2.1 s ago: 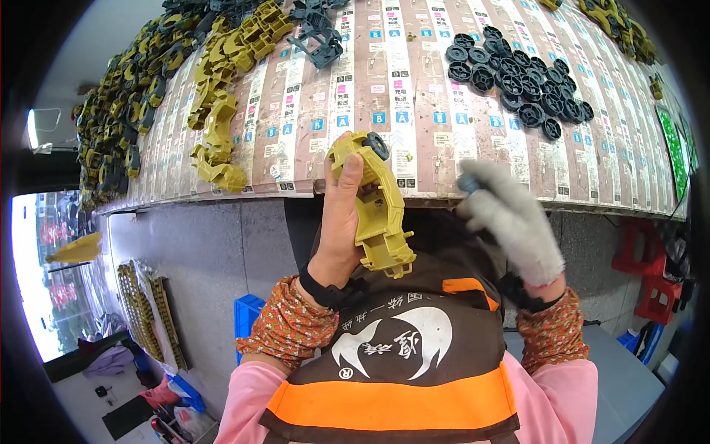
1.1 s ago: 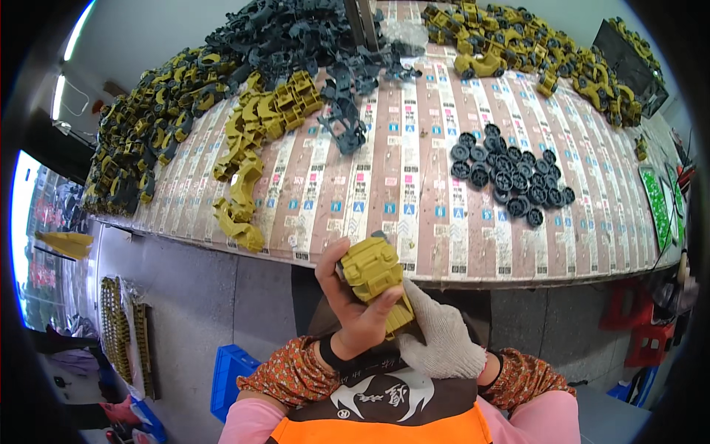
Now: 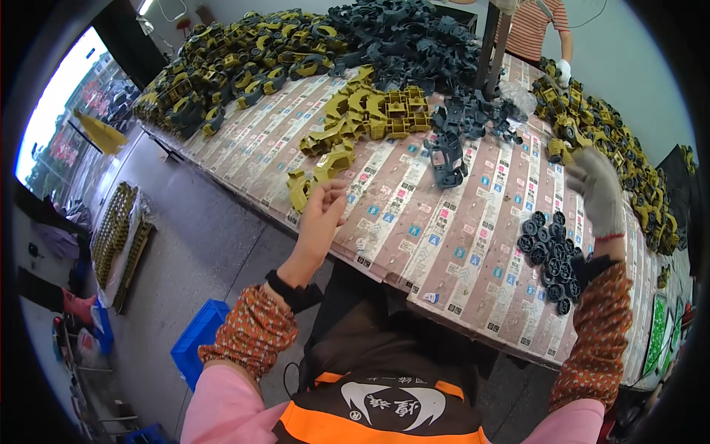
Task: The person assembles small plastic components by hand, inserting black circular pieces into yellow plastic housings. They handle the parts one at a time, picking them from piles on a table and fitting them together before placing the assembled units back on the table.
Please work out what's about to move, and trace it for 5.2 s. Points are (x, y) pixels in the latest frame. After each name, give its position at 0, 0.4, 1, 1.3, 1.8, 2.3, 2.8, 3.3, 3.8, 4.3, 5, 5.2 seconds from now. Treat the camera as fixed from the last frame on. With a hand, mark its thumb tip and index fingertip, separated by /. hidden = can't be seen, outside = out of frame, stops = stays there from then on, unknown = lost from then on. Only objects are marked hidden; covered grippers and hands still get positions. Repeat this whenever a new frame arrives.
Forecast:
yellow toy car body: (300, 192) (300, 192) (355, 214) (402, 205) (351, 239) (385, 294) (418, 330) (421, 336) (421, 336) (415, 338) (429, 346) (424, 346)
yellow toy car body: (334, 164) (344, 164) (359, 163) (406, 163) (403, 171) stops
black plastic wheel: hidden hidden hidden hidden hidden (536, 253) (445, 303) (444, 307) (442, 309) (435, 318) (432, 298) (431, 291)
left hand: (344, 198)/(344, 185) (380, 161)/(375, 139) (362, 194)/(338, 164) (400, 189)/(376, 154) (354, 211)/(379, 208) (387, 266)/(406, 248) (426, 314)/(417, 259) (429, 330)/(425, 279) (429, 336)/(427, 284) (426, 343)/(427, 297) (433, 358)/(448, 308) (428, 354)/(437, 312)
right hand: (585, 151)/(579, 145) (498, 306)/(495, 289) (498, 308)/(496, 297) (494, 309)/(492, 297) (521, 290)/(521, 281) (535, 257)/(543, 253) (448, 312)/(450, 295) (445, 318)/(450, 299) (443, 319)/(448, 303) (436, 336)/(441, 311) (526, 319)/(526, 310) (567, 302)/(573, 299)

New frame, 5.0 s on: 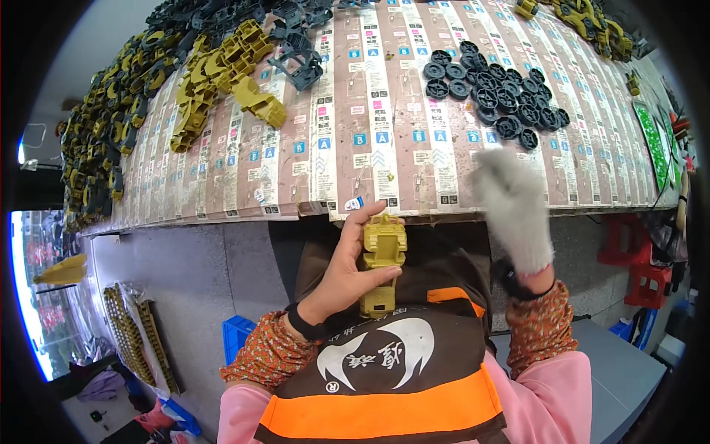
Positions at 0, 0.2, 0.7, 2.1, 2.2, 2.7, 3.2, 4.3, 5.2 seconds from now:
yellow toy car body: (382, 262) (379, 263) (337, 231) (352, 228) (357, 226) (386, 238) (342, 201) (359, 207) (368, 240)
black plastic wheel: (355, 207) (349, 200) (336, 186) hidden hidden hidden hidden hidden (342, 201)
black plastic wheel: (528, 140) (532, 136) (493, 170) hidden hidden hidden hidden hidden hidden
black plastic wheel: hidden hidden hidden hidden hidden hidden hidden (480, 180) (404, 187)
left hand: (398, 271)/(384, 208) (391, 268)/(378, 217) (336, 211)/(338, 194) (369, 228)/(332, 190) (374, 225)/(348, 185) (320, 214)/(366, 193) (327, 184)/(348, 169) (358, 200)/(361, 179) (370, 224)/(369, 202)
right hand: (487, 177)/(482, 165) (534, 137)/(541, 132) (491, 176)/(490, 154) (396, 267)/(380, 248) (403, 257)/(391, 246) (435, 223)/(428, 203) (561, 112)/(568, 96) (501, 139)/(497, 122) (408, 196)/(407, 173)

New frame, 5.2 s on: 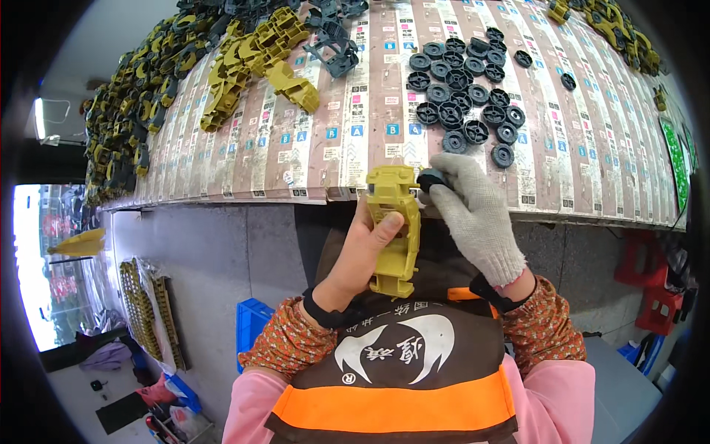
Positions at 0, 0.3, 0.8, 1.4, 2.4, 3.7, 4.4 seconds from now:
yellow toy car body: (394, 230) (399, 230) (420, 233) (379, 214) (365, 204) hidden hidden
black plastic wheel: (371, 189) (379, 190) (405, 209) hidden (320, 181) hidden hidden
black plastic wheel: (433, 180) (429, 187) (410, 175) (388, 161) (359, 150) hidden hidden
black plastic wheel: (503, 155) (503, 155) (503, 155) (497, 159) (402, 224) hidden hidden
left hand: (397, 214)/(397, 192) (410, 223)/(388, 186) (427, 247)/(393, 190) (368, 182)/(391, 188) (362, 191)/(355, 171) (298, 138)/(296, 121) (285, 93)/(276, 80)
right hand: (437, 189)/(437, 166) (431, 204)/(430, 176) (454, 226)/(446, 200) (500, 164)/(502, 146) (425, 240)/(414, 209) outside (524, 127)/(518, 116)

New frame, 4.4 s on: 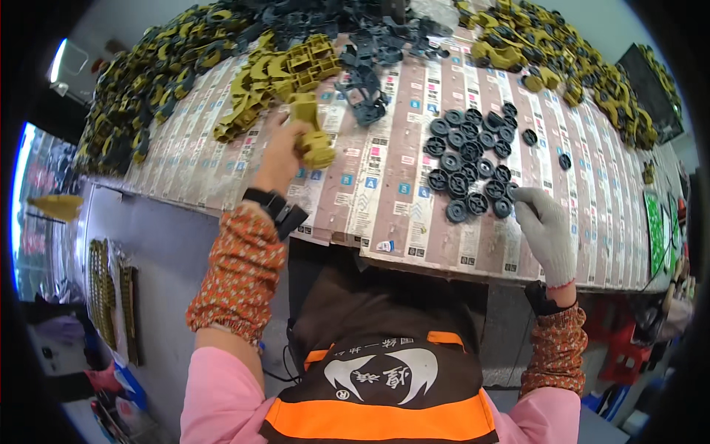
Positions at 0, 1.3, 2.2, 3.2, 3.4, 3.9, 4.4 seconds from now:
yellow toy car body: (311, 131) (370, 266) (394, 278) (406, 284) (400, 280) (361, 260) (359, 257)
black plastic wheel: hidden (474, 210) (419, 242) (422, 259) (423, 263) (370, 221) (363, 215)
black plastic wheel: (457, 211) (457, 211) (457, 211) (457, 211) (457, 211) (442, 222) (398, 283)
left hand: (307, 126)/(299, 108) (364, 240)/(381, 232) (407, 275)/(387, 234) (415, 298)/(401, 252) (415, 279)/(404, 240) (364, 235)/(367, 227) (363, 234)/(352, 220)
right hand: (519, 205)/(516, 193) (471, 218)/(472, 206) (418, 255)/(420, 234) (437, 282)/(431, 265) (455, 236)/(456, 227) (439, 231)/(444, 212) (404, 285)/(398, 264)

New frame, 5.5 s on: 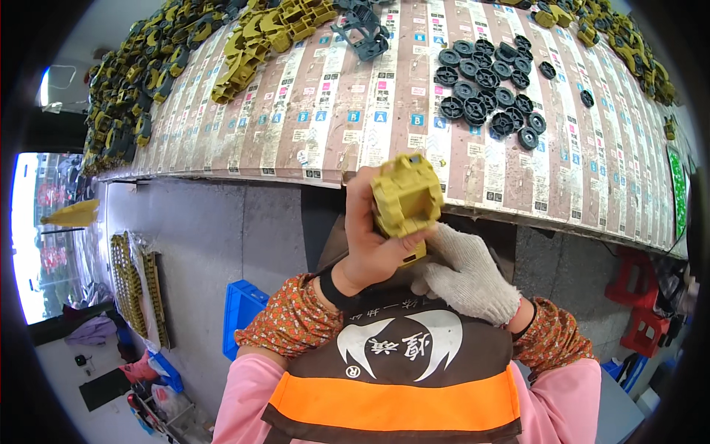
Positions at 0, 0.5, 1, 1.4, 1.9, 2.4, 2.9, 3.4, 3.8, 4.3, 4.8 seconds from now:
yellow toy car body: (406, 206) (424, 233) (394, 181) (401, 201) (421, 219) (435, 214) (459, 204) (399, 199) (399, 179) (394, 183) (406, 182)
black plastic wheel: hidden hidden hidden hidden hidden (416, 182) (445, 175) (379, 156) (363, 132) (357, 144) (370, 153)
black plastic wheel: (528, 138) (528, 138) (528, 138) (527, 146) (458, 172) (442, 166) (428, 161) (415, 157) (408, 123) (398, 129) hidden
black plastic wheel: (587, 98) (587, 98) (587, 98) (587, 98) (587, 98) (587, 98) (587, 98) (585, 99) (530, 137) (436, 205) hidden
left hand: (432, 229)/(389, 167) (416, 217)/(417, 161) (389, 159)/(396, 142) (408, 177)/(408, 159) (431, 196)/(413, 158) (448, 224)/(416, 154) (470, 222)/(451, 143) (413, 183)/(392, 153) (404, 153)/(408, 146) (405, 165)/(390, 148) (430, 195)/(375, 142)
right hand: (434, 261)/(409, 231) (469, 216)/(466, 181) (515, 172)/(515, 156) (528, 150)/(535, 139) (473, 177)/(457, 155) (467, 206)/(466, 175) (503, 189)/(488, 172) (585, 101)/(589, 97) (530, 147)/(528, 135) (438, 219)/(434, 190) (437, 251)/(434, 198)

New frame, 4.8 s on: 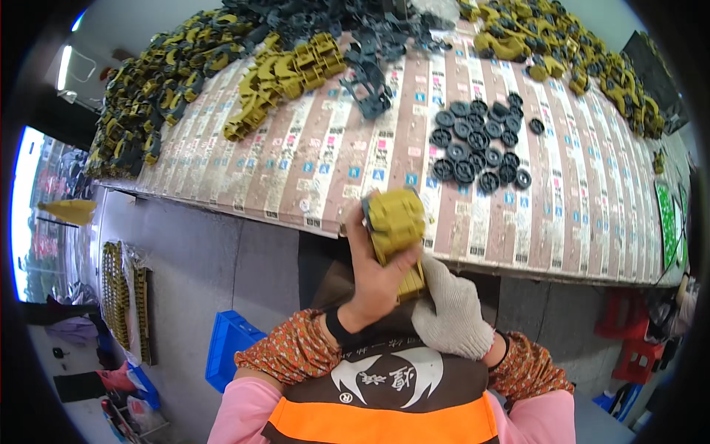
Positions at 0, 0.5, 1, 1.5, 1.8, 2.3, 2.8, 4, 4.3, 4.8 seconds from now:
yellow toy car body: (398, 236) (445, 165) hidden hidden hidden hidden hidden hidden hidden hidden
yellow toy car body: hidden hidden hidden (261, 100) (281, 121) (376, 208) (363, 208) (395, 278) (398, 290) (391, 283)
black plastic wheel: (367, 209) (420, 127) hidden hidden hidden hidden hidden hidden hidden hidden
black plastic wheel: hidden hidden hidden (467, 183) (467, 183) (467, 175) (461, 203) (415, 236) hidden hidden
left hand: (419, 249)/(372, 198) (403, 208)/(371, 160) (294, 144)/(286, 127) (288, 105)/(280, 96) (305, 136)/(307, 127) (372, 273)/(376, 273) (365, 193)/(327, 160) (406, 259)/(390, 228) (413, 278)/(399, 241) (404, 262)/(396, 231)
right hand: (422, 299)/(422, 251) (453, 200)/(455, 194) (557, 44)/(553, 49) (495, 202)/(486, 182) (506, 199)/(498, 182) (466, 183)/(471, 161) (465, 206)/(469, 197) (422, 255)/(421, 234) (431, 269)/(425, 252) (450, 205)/(451, 200)

